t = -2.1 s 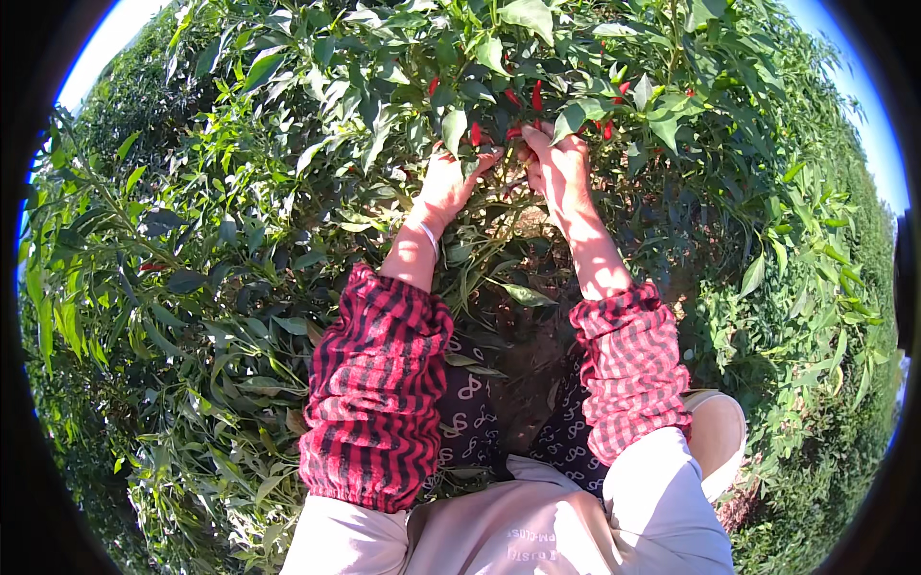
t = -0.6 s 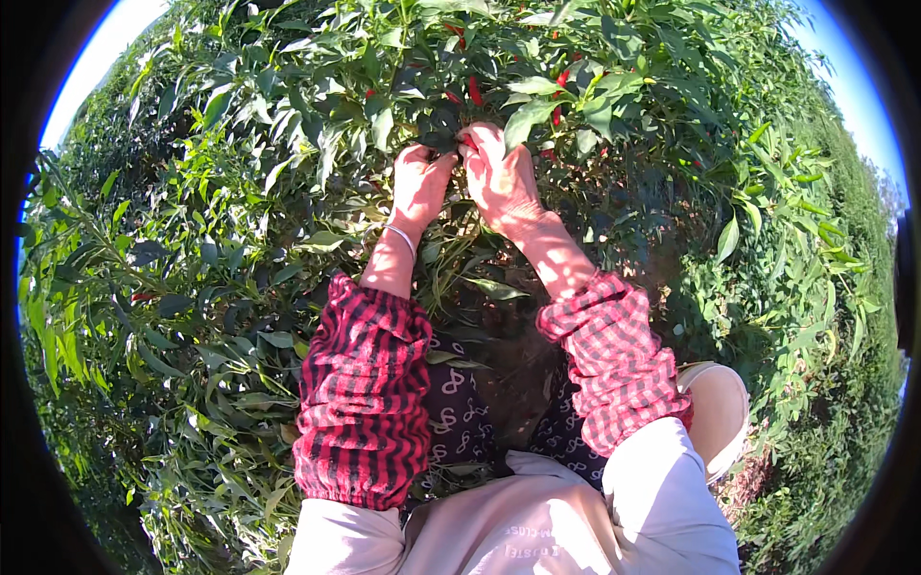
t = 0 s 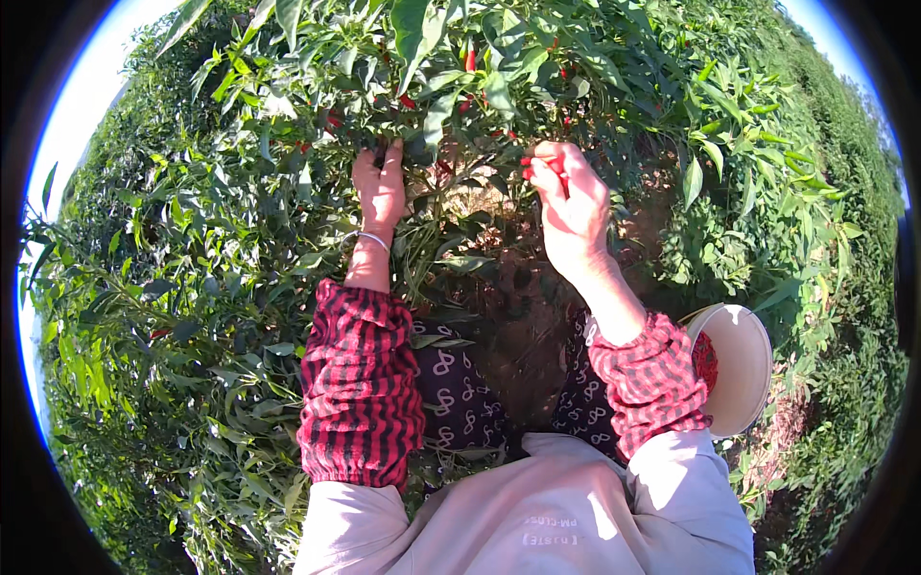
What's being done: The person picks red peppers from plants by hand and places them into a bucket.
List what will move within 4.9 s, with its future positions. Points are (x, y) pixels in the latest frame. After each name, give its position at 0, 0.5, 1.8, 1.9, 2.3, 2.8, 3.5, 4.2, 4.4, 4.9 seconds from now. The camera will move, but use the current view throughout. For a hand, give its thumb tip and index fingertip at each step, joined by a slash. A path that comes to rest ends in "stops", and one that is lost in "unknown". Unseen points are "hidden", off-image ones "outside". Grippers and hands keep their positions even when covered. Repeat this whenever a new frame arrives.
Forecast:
handful of red peppers: hidden hidden (473, 153) (485, 153) (525, 184) (524, 189) (522, 197) (518, 179) (500, 177) (533, 157)
left hand: (396, 144)/(393, 157) (373, 137)/(377, 157) (453, 168)/(456, 152) (472, 177)/(466, 154) (481, 186)/(479, 168) (464, 180)/(475, 168) (507, 198)/(503, 191) (511, 192)/(505, 194) (506, 190)/(501, 188) (477, 122)/(467, 116)
right hand: (540, 164)/(538, 153) (703, 325)/(708, 301) (464, 137)/(462, 139) (477, 136)/(469, 135) (532, 161)/(524, 163) (539, 172)/(528, 175) (523, 179)/(518, 183) (519, 164)/(519, 162) (505, 164)/(507, 164) (511, 140)/(506, 148)

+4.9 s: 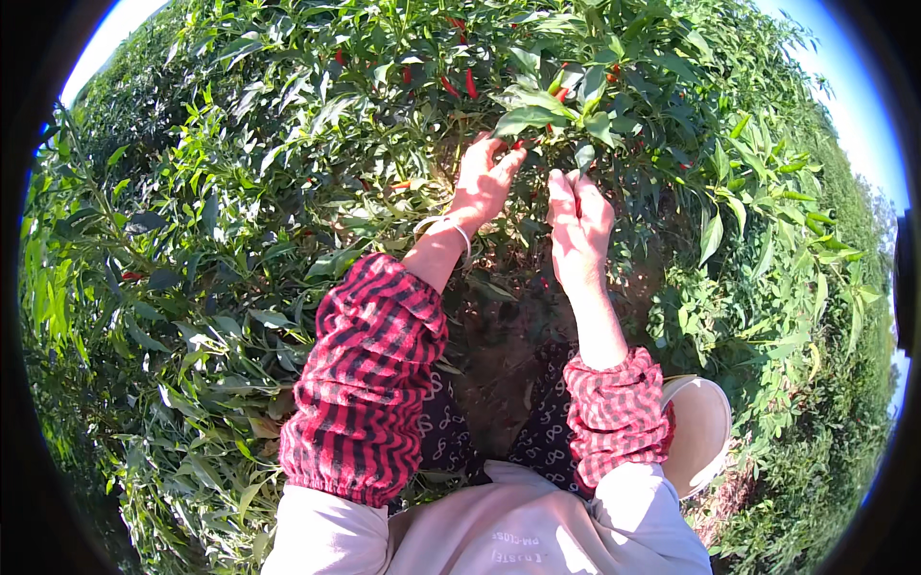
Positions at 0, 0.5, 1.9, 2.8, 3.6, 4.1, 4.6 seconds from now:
handful of red peppers: (576, 206) (547, 159) (610, 210) (593, 225) (611, 252) hidden hidden
orange-red pepper: (403, 185) (403, 185) (403, 185) (403, 185) (403, 185) (403, 185) (437, 184)
leafy pepper branch: (561, 103) (606, 134) (600, 236) (568, 115) (566, 125) (611, 215) (631, 217)
left hand: (521, 151)/(510, 142) (518, 166)/(523, 153) (547, 217)/(557, 197) (527, 158)/(538, 156) (545, 170)/(544, 157) (564, 219)/(570, 198) (576, 237)/(580, 201)
right hand: (560, 183)/(551, 189) (528, 153)/(529, 148) (592, 210)/(595, 202) (594, 207)/(583, 207) (626, 243)/(614, 251) (636, 375)/(646, 343) (427, 193)/(435, 196)

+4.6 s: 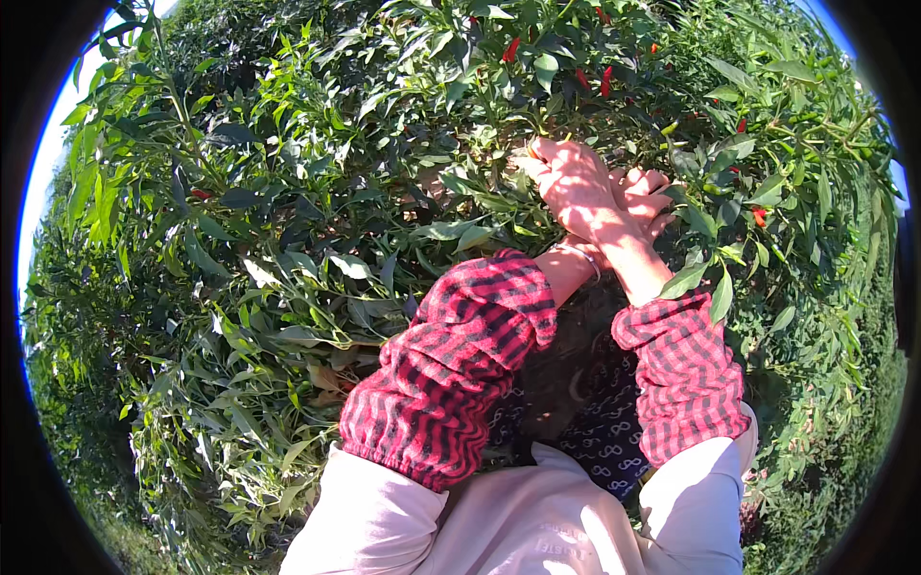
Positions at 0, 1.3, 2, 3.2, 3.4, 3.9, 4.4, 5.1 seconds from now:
handful of red peppers: hidden (724, 273) (691, 284) (751, 304) (750, 302) (747, 296) (729, 309) (693, 301)
leafy pepper branch: (712, 216) (640, 242) (634, 260) (632, 259) (628, 251) (630, 253) (624, 255) (623, 262)
left hand: (654, 227)/(662, 193) (605, 211)/(627, 194) (604, 202)/(616, 184) (604, 212)/(616, 195) (604, 213)/(615, 195) (602, 212)/(613, 196) (600, 214)/(610, 198) (602, 216)/(617, 220)
right hand: (523, 158)/(530, 163) (716, 281)/(732, 255) (702, 290)/(707, 267) (752, 304)/(745, 288) (720, 327)/(715, 307) (746, 306)/(737, 290) (736, 303)/(722, 285) (701, 292)/(701, 302)

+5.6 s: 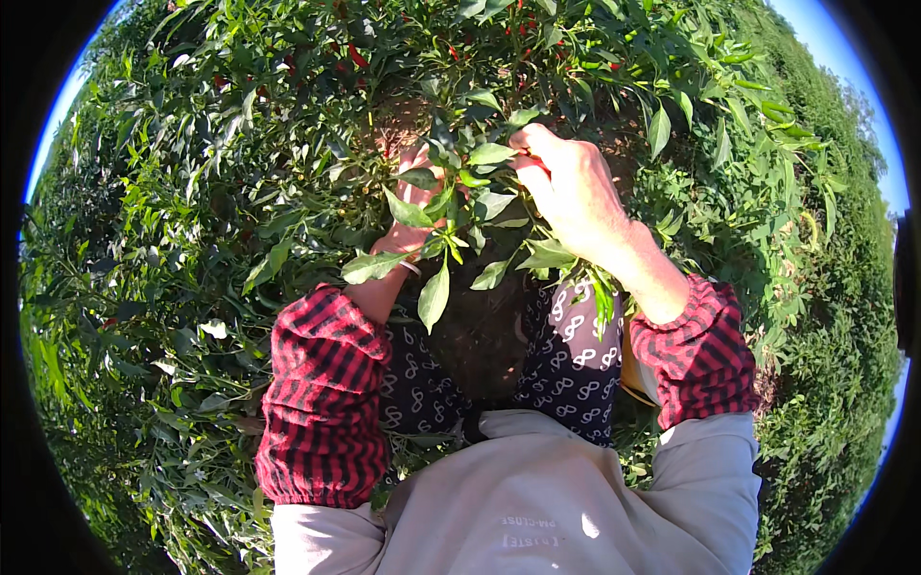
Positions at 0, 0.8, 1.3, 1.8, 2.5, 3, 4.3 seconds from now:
handful of red peppers: hidden hidden hidden hidden (285, 75) (373, 52) (377, 87)
leafy pepper branch: (468, 198) (266, 171) (221, 215) (328, 233) (338, 213) stops
left hand: (417, 157)/(443, 157) (323, 150)/(343, 141) (291, 215)/(300, 204) (361, 88)/(349, 109) (317, 94)/(298, 100) (326, 100)/(324, 98) (334, 102)/(331, 97)
right hand: (519, 162)/(523, 155) (711, 291)/(710, 277) (305, 186)/(296, 171) (321, 228)/(306, 213) (286, 80)/(299, 73) (359, 57)/(341, 60) (364, 56)/(357, 83)

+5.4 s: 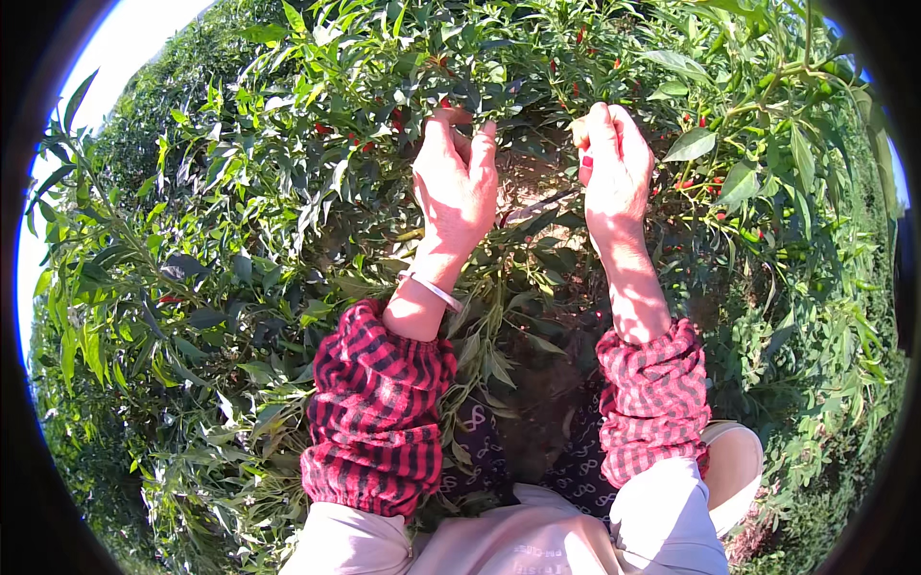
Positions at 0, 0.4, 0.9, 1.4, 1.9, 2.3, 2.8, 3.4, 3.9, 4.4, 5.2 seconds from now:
handful of red peppers: (586, 158) (542, 134) (500, 114) (468, 100) (487, 105) (504, 109) (535, 119) (631, 164) (683, 267) (651, 316) (749, 439)
left hand: (492, 135)/(471, 127) (462, 142)/(450, 129) (431, 140)/(414, 125) (454, 143)/(455, 124) (485, 90)/(478, 77) (472, 106)/(473, 95) (503, 150)/(504, 122) (582, 151)/(554, 114) (670, 286)/(673, 275) (642, 326)/(639, 319) (497, 143)/(498, 151)
right hand: (589, 109)/(574, 131) (447, 101)/(456, 99) (473, 115)/(474, 109) (469, 107)/(472, 104) (473, 124)/(479, 123) (543, 120)/(535, 140) (519, 126)/(528, 114) (650, 149)/(629, 151) (694, 259)/(678, 267) (656, 314)/(665, 310) (769, 421)/(758, 423)

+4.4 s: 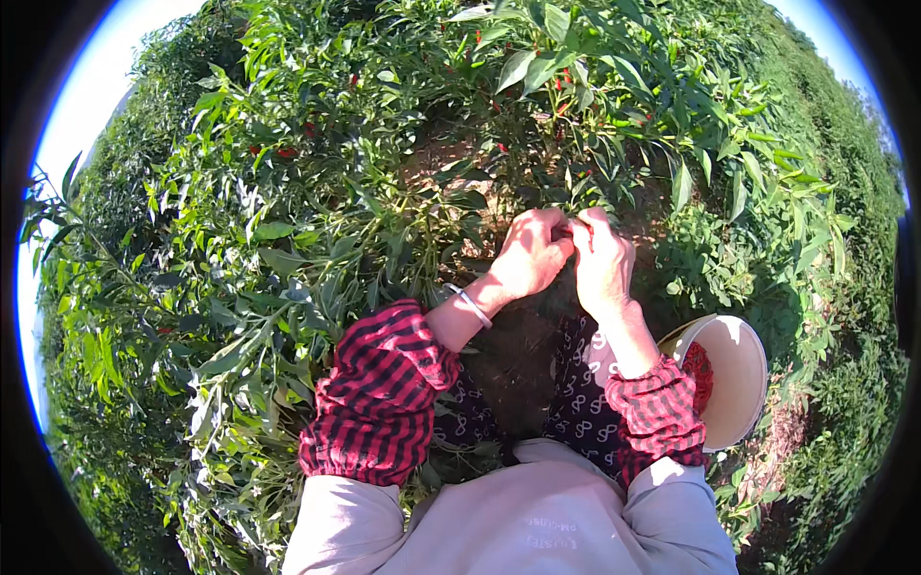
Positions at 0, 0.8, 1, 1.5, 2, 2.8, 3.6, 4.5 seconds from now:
handful of red peppers: (570, 229) (735, 323) hidden hidden hidden hidden hidden hidden
handful of red peppers: hidden hidden hidden (309, 112) (351, 103) (361, 114) (368, 115) (353, 103)
leafy pepper branch: hidden (269, 141) (269, 141) (283, 103) (285, 101) (278, 94) (256, 121) (228, 136)
left hand: (564, 240)/(561, 236) (382, 130)/(386, 136) (309, 165)/(313, 163) (321, 118)/(306, 128) (348, 130)/(356, 120) (344, 139)/(349, 128) (328, 131)/(325, 123) (301, 150)/(307, 127)
right hand: (573, 225)/(580, 219) (748, 299)/(737, 305) (725, 357)/(721, 361) (564, 216)/(556, 207) (344, 114)/(344, 99) (345, 122)/(348, 120) (351, 109)/(351, 106) (313, 116)/(308, 103)

